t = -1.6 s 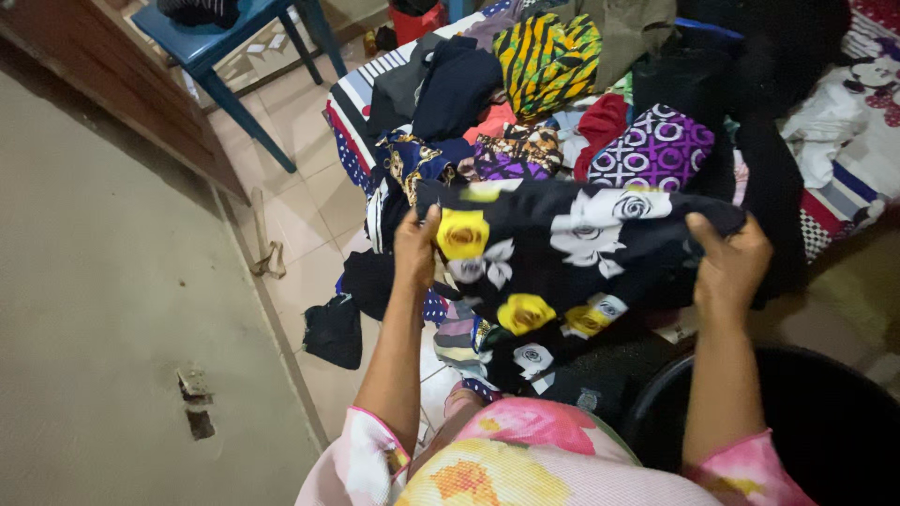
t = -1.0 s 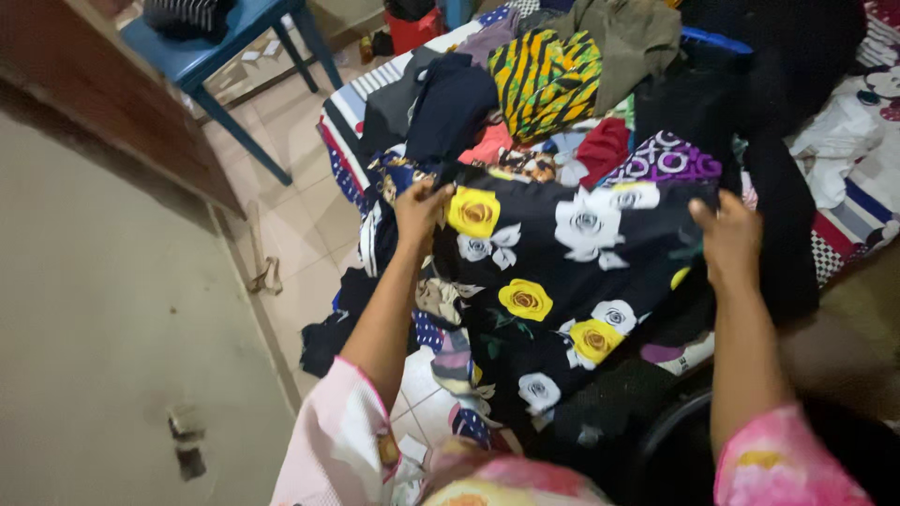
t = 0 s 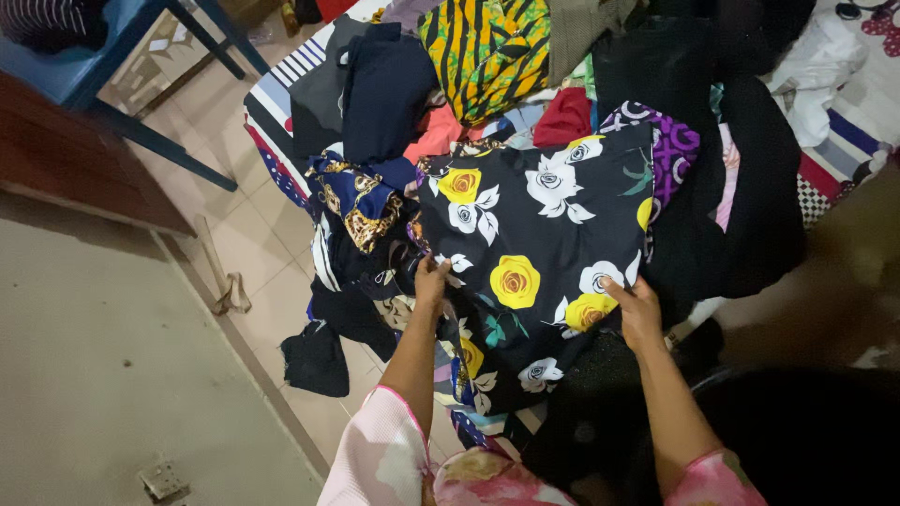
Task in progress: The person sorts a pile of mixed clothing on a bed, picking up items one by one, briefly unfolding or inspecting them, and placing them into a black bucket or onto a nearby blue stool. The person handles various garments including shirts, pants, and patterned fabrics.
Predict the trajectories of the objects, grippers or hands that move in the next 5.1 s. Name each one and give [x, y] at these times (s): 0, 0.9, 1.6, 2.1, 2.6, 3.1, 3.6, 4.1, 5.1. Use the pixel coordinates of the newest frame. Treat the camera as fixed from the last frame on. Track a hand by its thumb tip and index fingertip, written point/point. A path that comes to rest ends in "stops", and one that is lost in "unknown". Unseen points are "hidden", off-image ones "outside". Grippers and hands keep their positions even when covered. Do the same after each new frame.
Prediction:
black garment with yellow and white roses: [534, 250] [527, 266] [493, 151] [516, 282] [506, 264] [503, 233] [507, 239] [504, 271] [596, 388]
left hand: [450, 258]/[437, 250] [367, 240]/[360, 253] [239, 211]/[245, 205] [388, 360]/[383, 358] [370, 302]/[362, 297] [416, 273]/[410, 275] [463, 277]/[468, 281] [456, 274]/[455, 272] [526, 395]/[512, 382]
right hand: [605, 280]/[606, 267] [667, 237]/[681, 211] [709, 138]/[726, 119] [659, 320]/[658, 306] [625, 242]/[628, 230] [588, 240]/[603, 219] [576, 266]/[594, 255] [570, 332]/[589, 318] [625, 393]/[630, 375]

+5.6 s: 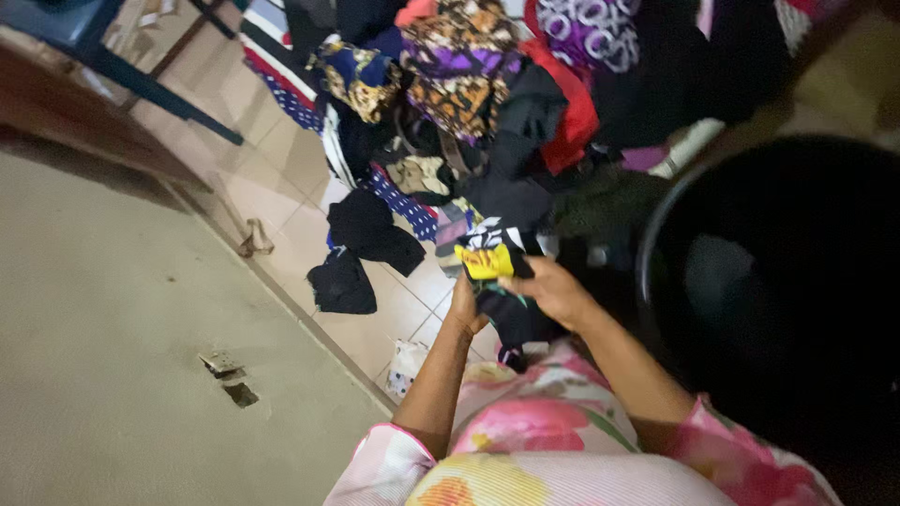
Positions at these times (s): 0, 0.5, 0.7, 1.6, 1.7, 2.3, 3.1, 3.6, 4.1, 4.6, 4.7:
black garment with yellow and white roses: [499, 281] [528, 283] [554, 287] [684, 354] [695, 355] [727, 354] [654, 266] stops
left hand: [467, 255]/[497, 252] [502, 263]/[532, 268] [551, 286]/[564, 272] [726, 338]/[722, 314] [718, 330]/[719, 319] [677, 362]/[679, 353] [668, 365]/[665, 353] [638, 334]/[649, 315] [526, 316]/[535, 293] [489, 260]/[497, 239] [486, 248]/[494, 227]
right hand: [501, 283]/[493, 272] [549, 266]/[542, 250] [580, 280]/[586, 261] [764, 421]/[752, 371] [784, 423]/[788, 377] [774, 394]/[781, 373] [700, 336]/[699, 322] [687, 355]/[679, 325] [558, 331]/[552, 300] [521, 269]/[512, 241] [517, 255]/[507, 227]

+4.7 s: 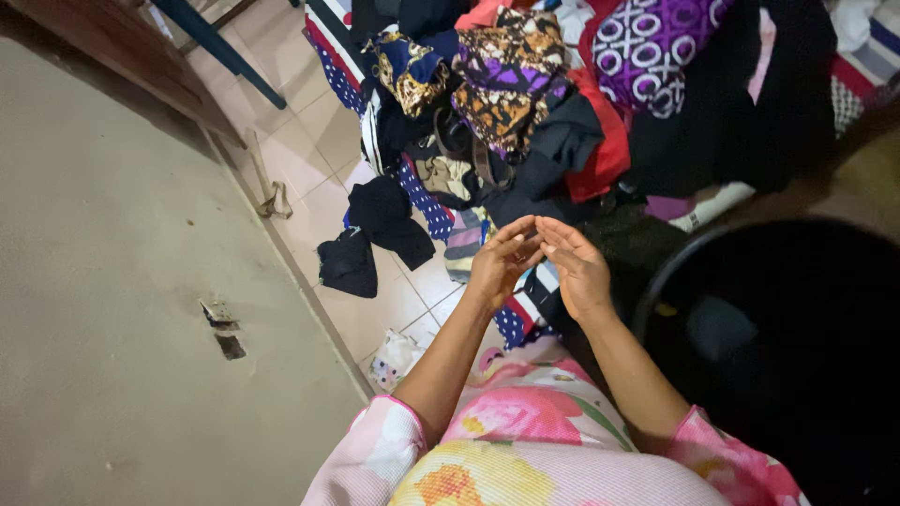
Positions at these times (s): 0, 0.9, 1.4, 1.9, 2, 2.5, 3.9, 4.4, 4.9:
purple XO-patterned cloth: [655, 48] [655, 48] [655, 48] [655, 48] [655, 48] [655, 48] [627, 79] [564, 188] [565, 248]
dark grey and red garments: [574, 146] [574, 146] [562, 131] [513, 183] [513, 184] [523, 179] stops
left hand: [519, 237]/[532, 220] [523, 176]/[532, 162] [514, 139]/[520, 130] [497, 163]/[494, 156] [497, 168]/[491, 161] [505, 169]/[494, 153] [533, 142]/[517, 124] [553, 179]/[554, 178] [569, 229]/[562, 209]
right hand: [548, 248]/[544, 221] [551, 177]/[547, 159] [560, 130]/[605, 101] [503, 197]/[515, 182] [503, 204]/[513, 193] [584, 113]/[619, 100] [629, 108]/[648, 79] [594, 209]/[606, 170] [595, 263]/[594, 230]

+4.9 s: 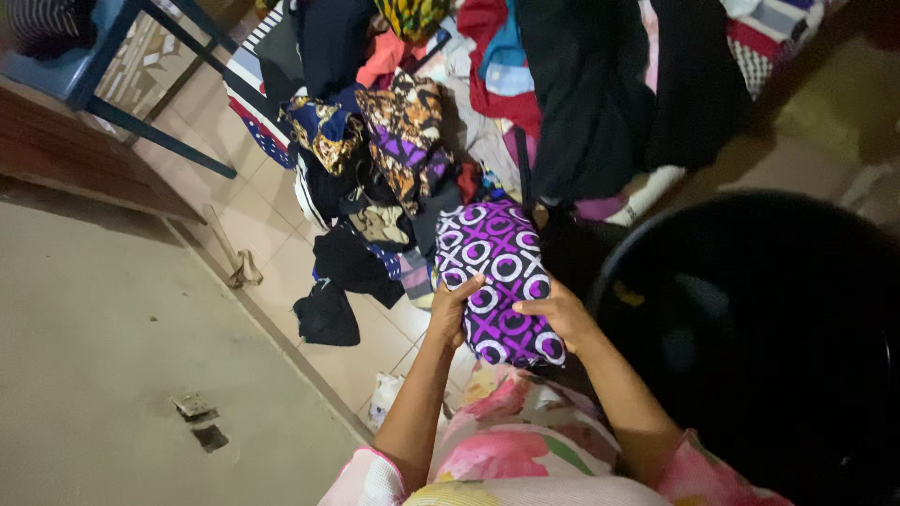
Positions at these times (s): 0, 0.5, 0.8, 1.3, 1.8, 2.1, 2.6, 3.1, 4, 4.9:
purple XO-patterned cloth: [498, 284] [451, 324] [489, 342] [643, 366] [704, 351] [722, 297] [676, 304] stops
left hand: [482, 281]/[476, 257] [442, 340]/[422, 310] [486, 370]/[474, 333] [600, 385]/[583, 351] [669, 408]/[638, 372] [656, 419]/[637, 390] [647, 416]/[637, 392] [587, 414]/[583, 383] [369, 419]/[369, 391] [301, 288]/[301, 266]
right hand: [515, 310]/[510, 271] [471, 362]/[468, 324] [509, 387]/[512, 349] [659, 416]/[680, 387] [733, 384]/[736, 371] [711, 334]/[715, 320] [663, 409]/[654, 393] [613, 433]/[598, 391] [387, 423]/[378, 390] [307, 277]/[307, 261]

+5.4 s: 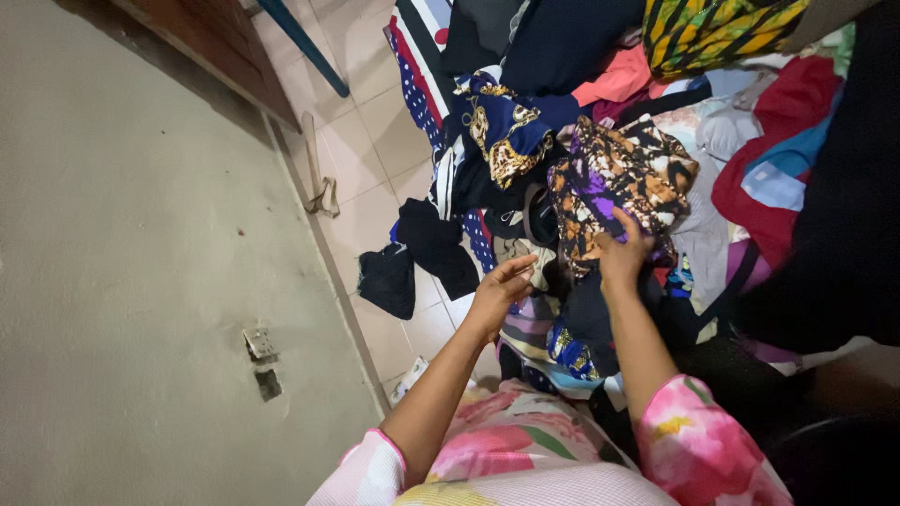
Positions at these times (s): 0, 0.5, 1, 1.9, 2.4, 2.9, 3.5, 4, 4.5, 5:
orange, black and purple patterned cloth: [619, 191] [623, 184] [575, 196] [525, 195] [574, 223] [571, 230] [575, 228] [572, 261] [524, 262] [526, 254]
left hand: [527, 275]/[534, 259] [543, 255]/[551, 245] [537, 209]/[568, 217] [472, 182]/[506, 187] [512, 230]/[514, 228] [527, 235]/[526, 227] [535, 227]/[542, 222] [526, 253]/[552, 244] [495, 234]/[503, 229] [489, 239]/[497, 230]
right hand: [598, 241]/[616, 217] [667, 218]/[683, 196] [580, 241]/[613, 192] [523, 232]/[550, 189] [589, 275]/[623, 249] [599, 269]/[644, 241] [605, 265]/[644, 250] [585, 252]/[576, 244] [546, 276]/[531, 270] [537, 273]/[527, 249]

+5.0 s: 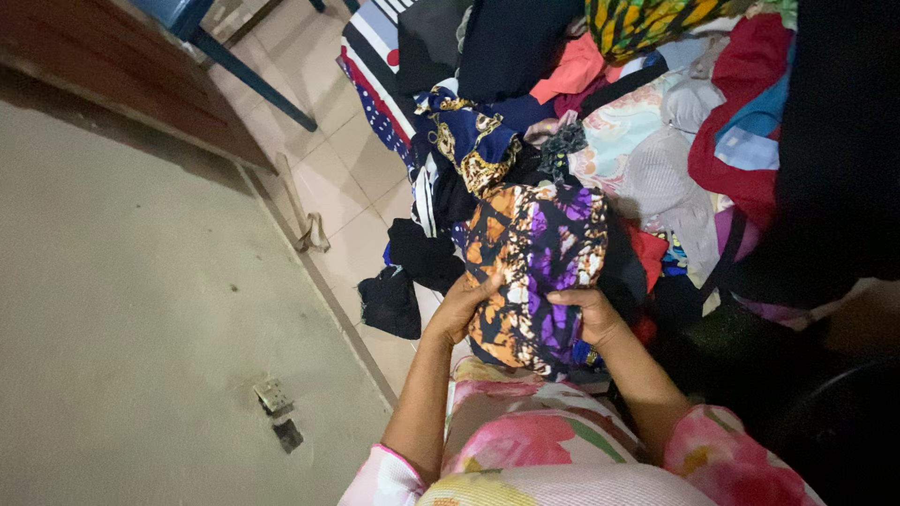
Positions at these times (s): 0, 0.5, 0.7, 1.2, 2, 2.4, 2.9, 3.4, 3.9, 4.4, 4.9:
orange, black and purple patterned cloth: [536, 278] [518, 256] [545, 272] [560, 293] [526, 301] [511, 360] [603, 503] outside outside outside outside
left hand: [496, 276]/[502, 261] [506, 283]/[494, 257] [533, 304]/[526, 267] [526, 298]/[517, 280] [521, 323]/[510, 297] [517, 392]/[504, 363] outside outside outside outside outside
right hand: [552, 299]/[536, 274] [586, 250]/[597, 230] [557, 272]/[552, 267] [559, 285]/[564, 266] [555, 286]/[544, 262] [543, 397]/[532, 344] outside/[619, 490] outside outside outside outside

